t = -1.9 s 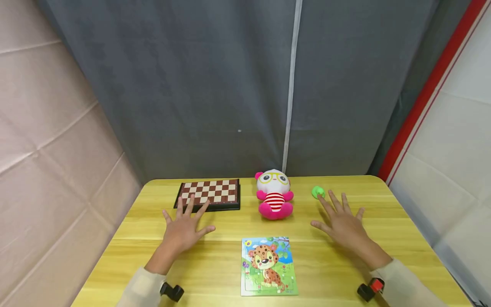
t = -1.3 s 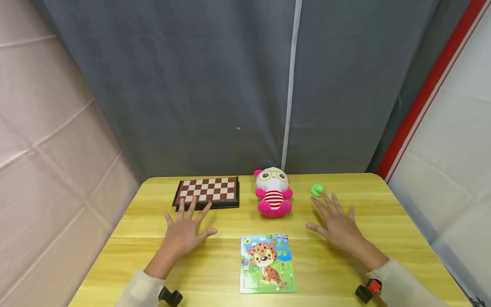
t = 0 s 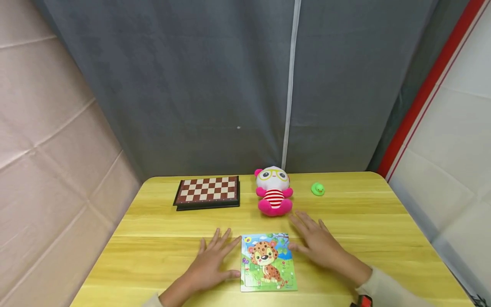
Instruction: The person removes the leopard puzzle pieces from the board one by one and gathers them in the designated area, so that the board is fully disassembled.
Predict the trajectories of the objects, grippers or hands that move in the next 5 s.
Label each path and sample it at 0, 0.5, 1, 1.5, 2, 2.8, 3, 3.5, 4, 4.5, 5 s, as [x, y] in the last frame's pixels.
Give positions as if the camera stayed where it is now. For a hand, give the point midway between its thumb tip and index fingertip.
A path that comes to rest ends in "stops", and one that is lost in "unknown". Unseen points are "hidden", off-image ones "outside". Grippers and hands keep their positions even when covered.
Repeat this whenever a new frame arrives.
left hand: [240, 258] [247, 271] [250, 275] stops
right hand: [288, 231] [274, 240] [261, 242] [253, 245] [250, 248] [250, 250] [250, 250] [251, 249] [251, 247] [252, 245] [249, 244]

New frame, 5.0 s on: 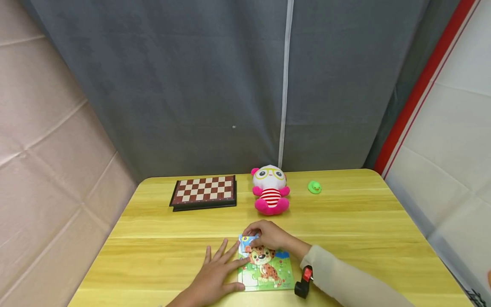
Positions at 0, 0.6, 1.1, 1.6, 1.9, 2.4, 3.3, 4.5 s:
corner puzzle piece with sun and leopard ear: [249, 241] [250, 241] [252, 240] [259, 238] [265, 237] [281, 235] [298, 229] [299, 230]
right hand: [246, 243] [246, 240] [249, 237] [256, 234] [264, 233] [279, 229] [297, 225] [298, 226]

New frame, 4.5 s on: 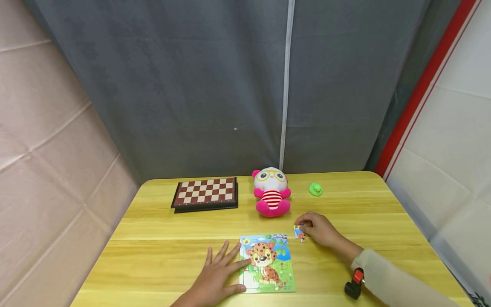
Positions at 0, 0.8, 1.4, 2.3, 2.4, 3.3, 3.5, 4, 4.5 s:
right hand: [299, 228] [298, 228] [287, 231] [264, 244] [262, 246] [257, 252] [257, 253] [258, 254] [258, 250]

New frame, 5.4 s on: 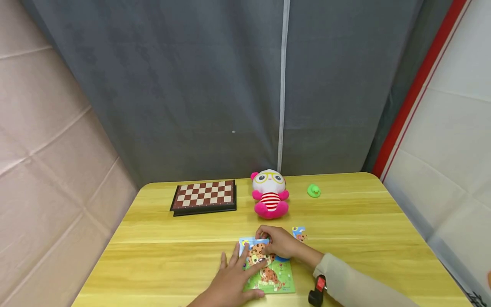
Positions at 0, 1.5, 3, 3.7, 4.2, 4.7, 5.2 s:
edge puzzle piece with spotted leopard forehead: [260, 246] [262, 244] [301, 232] [316, 232] stops
right hand: [259, 249] [262, 241] [301, 228] [315, 228] stops

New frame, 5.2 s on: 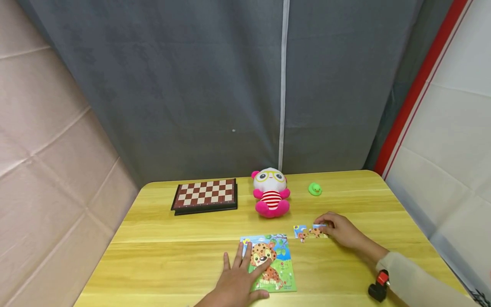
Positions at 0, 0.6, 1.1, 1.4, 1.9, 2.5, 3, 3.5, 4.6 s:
right hand: [318, 228] [318, 228] [317, 227] [312, 228] [302, 232] [284, 244] [272, 251] stops

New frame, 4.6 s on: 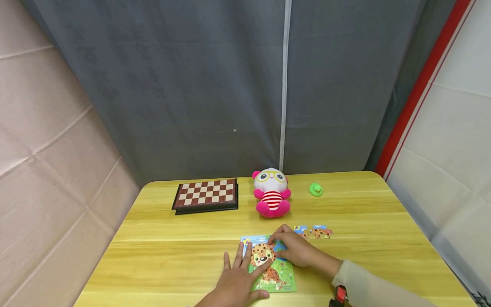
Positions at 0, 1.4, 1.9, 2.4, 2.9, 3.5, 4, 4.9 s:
corner puzzle piece with blue sky and leaves: [278, 245] [278, 245] [279, 242] [279, 242] [282, 242] [295, 240] [308, 235] [333, 232]
right hand: [272, 253] [273, 255] [272, 247] [274, 245] [278, 243] [291, 236] [305, 230] [330, 227]

